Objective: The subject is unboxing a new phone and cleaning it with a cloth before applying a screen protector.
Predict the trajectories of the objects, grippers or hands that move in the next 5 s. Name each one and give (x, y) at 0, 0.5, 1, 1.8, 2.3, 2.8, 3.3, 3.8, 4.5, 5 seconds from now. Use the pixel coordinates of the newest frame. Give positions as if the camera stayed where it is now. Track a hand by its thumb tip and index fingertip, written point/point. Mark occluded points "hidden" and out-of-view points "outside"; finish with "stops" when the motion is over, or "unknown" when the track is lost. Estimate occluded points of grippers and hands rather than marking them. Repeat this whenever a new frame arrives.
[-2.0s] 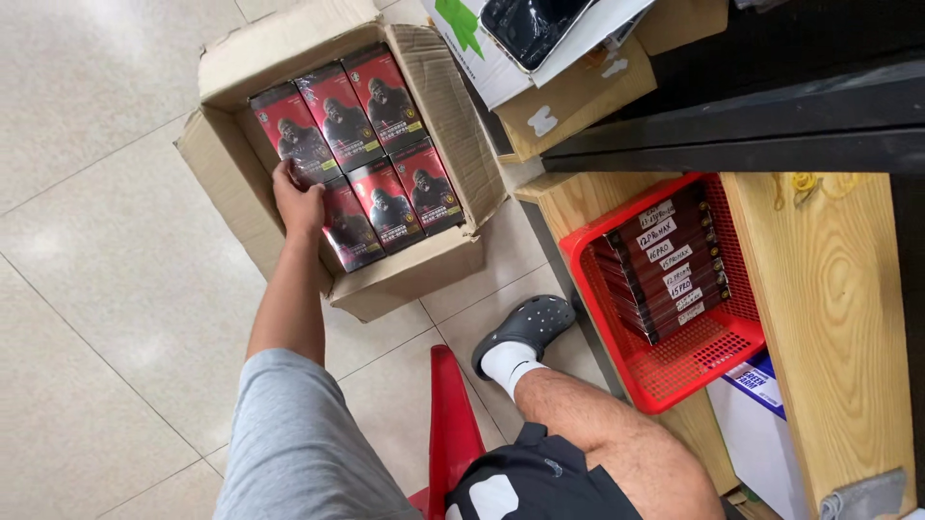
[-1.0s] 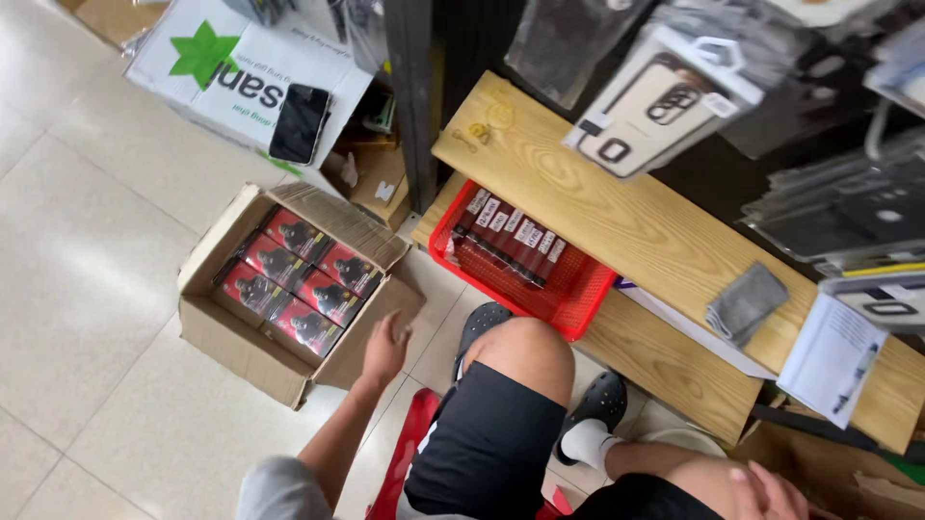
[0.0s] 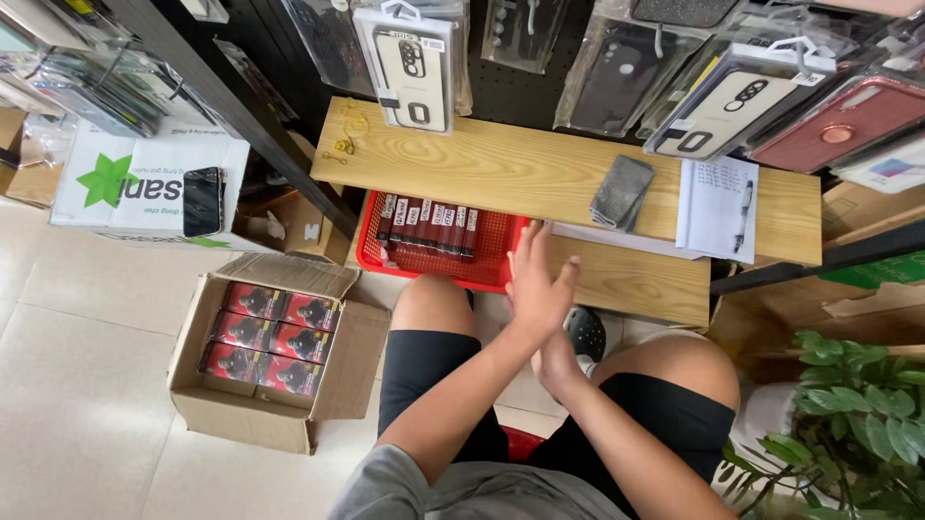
red gorilla-print screen protector box: (470, 234) (450, 210) (464, 214) (550, 256) (539, 239) (552, 227) (564, 237) (542, 218) (559, 218) (544, 285)
gray cleaning cloth: (622, 192) (622, 192) (622, 192) (622, 192) (618, 190) (622, 204) (619, 205) (593, 217) (558, 242) (622, 236)
left hand: (584, 272)/(559, 230) (593, 293)/(599, 283) (587, 276)/(592, 267) (543, 240)/(520, 217) (461, 219)/(531, 217) (480, 226)/(541, 221) (490, 229)/(541, 221) (476, 218)/(514, 209) (483, 228)/(522, 209) (475, 255)/(515, 245)
right hand: (560, 295)/(536, 275) (448, 244)/(456, 229) (484, 245)/(503, 227) (554, 290)/(557, 268) (612, 208)/(628, 200) (626, 207)/(642, 201) (635, 205)/(644, 200) (614, 219)/(618, 210) (572, 236)/(599, 204) (626, 235)/(629, 226)

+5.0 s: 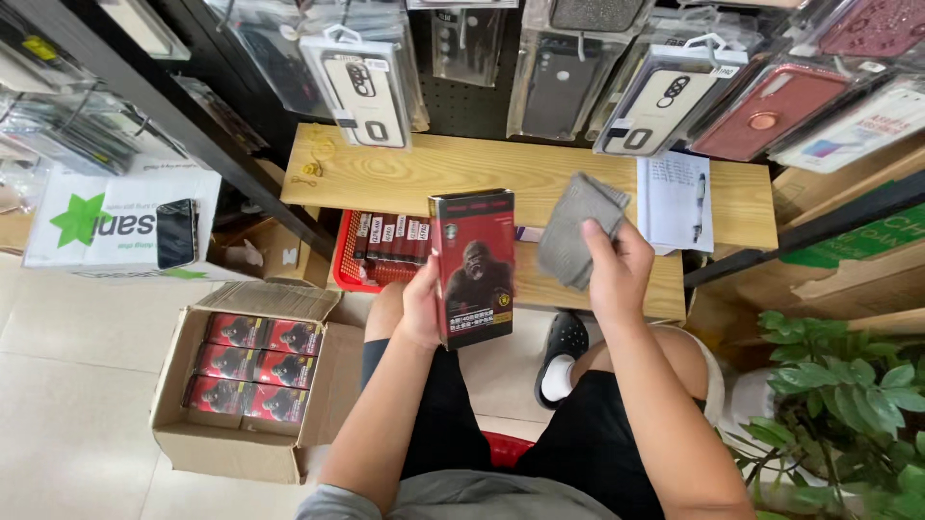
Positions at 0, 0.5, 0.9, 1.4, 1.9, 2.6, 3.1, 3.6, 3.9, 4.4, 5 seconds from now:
red gorilla-print screen protector box: (474, 267) (458, 255) (437, 281) (479, 403) (466, 400) (488, 366) (493, 352) (476, 307) (458, 315) (458, 324) (461, 315)
gray cleaning cloth: (580, 230) (471, 306) (509, 413) (503, 342) (493, 357) (510, 356) (591, 302) (476, 358) (476, 400) (568, 336) (462, 378)
left hand: (432, 256)/(471, 244) (413, 265)/(477, 256) (392, 277)/(454, 250) (478, 396)/(507, 320) (463, 402)/(500, 332) (476, 399)/(503, 318) (467, 360)/(507, 312) (435, 306)/(479, 309) (414, 301)/(464, 288) (425, 305)/(441, 274) (422, 305)/(473, 295)
right hand: (574, 225)/(576, 217) (454, 355)/(438, 326) (524, 413)/(506, 386) (537, 398)/(518, 358) (505, 429)/(482, 380) (523, 396)/(505, 361) (598, 304)/(582, 303) (427, 454)/(440, 363) (461, 430)/(446, 411) (574, 349)/(571, 336) (435, 429)/(437, 375)

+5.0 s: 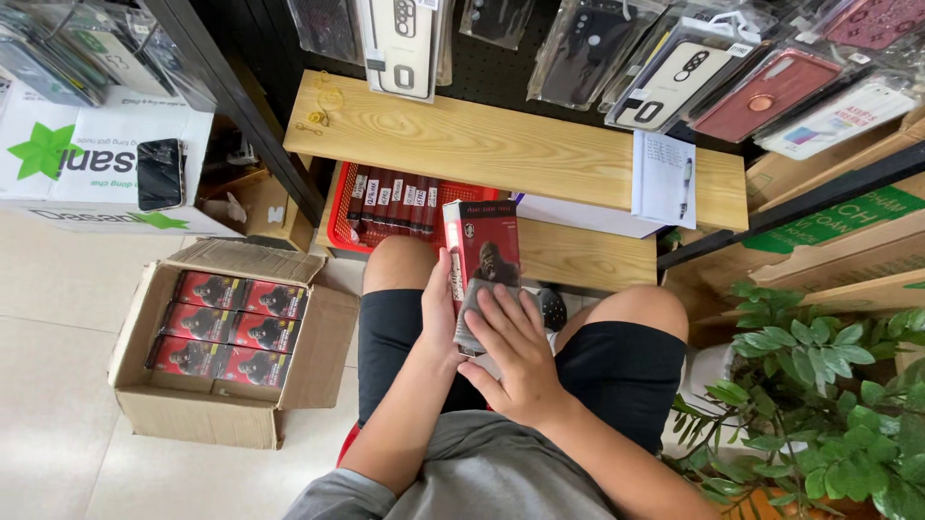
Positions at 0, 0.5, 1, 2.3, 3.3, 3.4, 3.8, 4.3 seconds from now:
red gorilla-print screen protector box: (484, 260) (475, 279) (475, 253) (462, 258) (471, 256) (476, 257) (489, 327) (501, 253)
gray cleaning cloth: (484, 318) (532, 336) (471, 303) (468, 349) (470, 330) (475, 327) (509, 254) (488, 296)
left hand: (448, 247)/(496, 243) (471, 254)/(461, 223) (454, 252)/(453, 214) (446, 239)/(435, 214) (439, 250)/(475, 236) (442, 250)/(483, 240) (477, 262)/(501, 272) (464, 247)/(499, 271)
right hand: (459, 364)/(465, 311) (540, 329)/(535, 303) (476, 325)/(461, 296) (484, 368)/(462, 344) (467, 353)/(457, 321) (474, 352)/(458, 317) (497, 289)/(497, 246) (459, 353)/(474, 289)

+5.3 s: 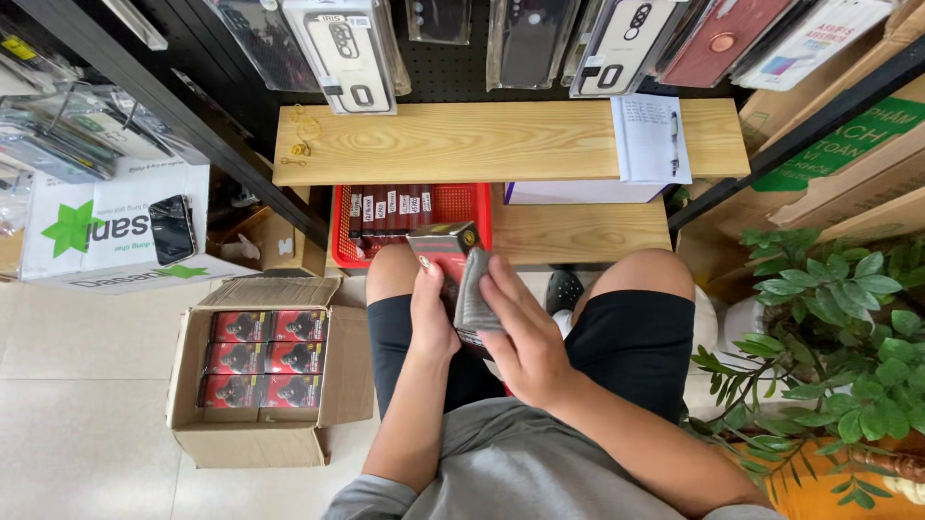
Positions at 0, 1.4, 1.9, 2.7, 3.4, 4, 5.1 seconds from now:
red gorilla-print screen protector box: (447, 269) (439, 260) (482, 289) (460, 267) (479, 269) (438, 270) (454, 314)
gray cleaning cloth: (476, 293) (471, 338) (551, 244) (474, 340) (480, 313) (546, 317) (530, 317)
left hand: (440, 257)/(452, 241) (408, 253)/(404, 231) (438, 262)/(447, 241) (411, 238)/(451, 232) (444, 246)/(490, 257) (380, 252)/(418, 234) (421, 330)/(400, 233)
right hand: (489, 321)/(488, 275) (506, 345)/(478, 325) (546, 262)/(547, 233) (472, 371)/(450, 340) (467, 350)/(453, 313) (551, 316)/(548, 306) (555, 315)/(519, 292)

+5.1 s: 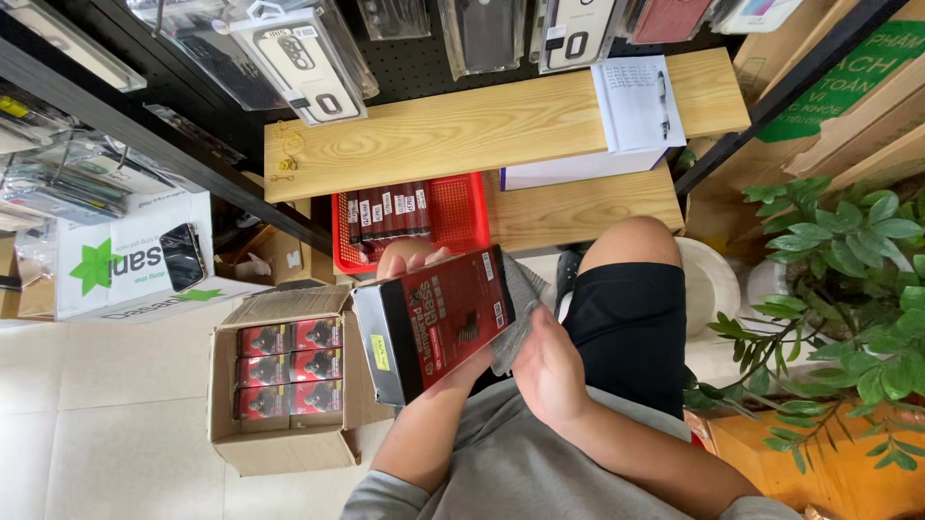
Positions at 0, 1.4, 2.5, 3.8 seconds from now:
red gorilla-print screen protector box: (437, 321) (448, 139) (492, 183) (480, 157)
gray cleaning cloth: (519, 313) (533, 133) (530, 112) (530, 112)
left hand: (403, 341)/(376, 246) (457, 168)/(422, 125) (510, 212)/(497, 147) (491, 194)/(458, 130)
right hand: (543, 309)/(506, 289) (541, 134)/(556, 102) (523, 173)/(512, 146) (529, 166)/(505, 164)

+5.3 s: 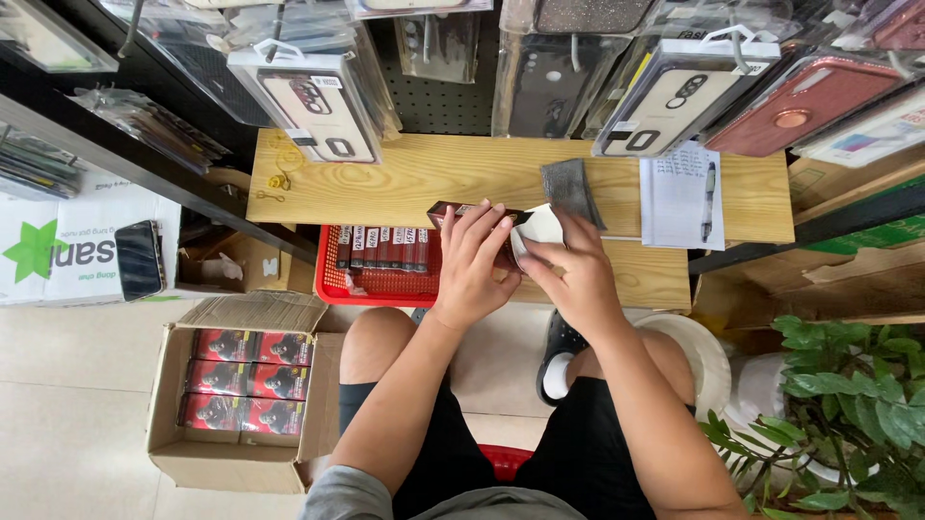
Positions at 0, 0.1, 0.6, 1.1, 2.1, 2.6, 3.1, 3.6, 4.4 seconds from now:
red gorilla-print screen protector box: (477, 231) (477, 235) (476, 245) (473, 261) (382, 217) (343, 198) stops
stack of white screen protector sleeves: hidden hidden hidden hidden (541, 220) (504, 234) (500, 194) (497, 196) (495, 213)
left hand: (515, 258)/(511, 218) (512, 263)/(520, 218) (500, 279)/(524, 220) (498, 288)/(526, 227) (383, 172)/(348, 164) (481, 239)/(456, 191) (496, 202)/(486, 189) (492, 207)/(480, 189) (472, 207)/(478, 203)
right hand: (522, 256)/(525, 239) (523, 259)/(527, 242) (515, 265)/(517, 249) (520, 261)/(521, 258) (598, 209)/(600, 211) (542, 212)/(546, 213) (509, 212)/(511, 190) (508, 214)/(505, 202) (516, 224)/(516, 224)

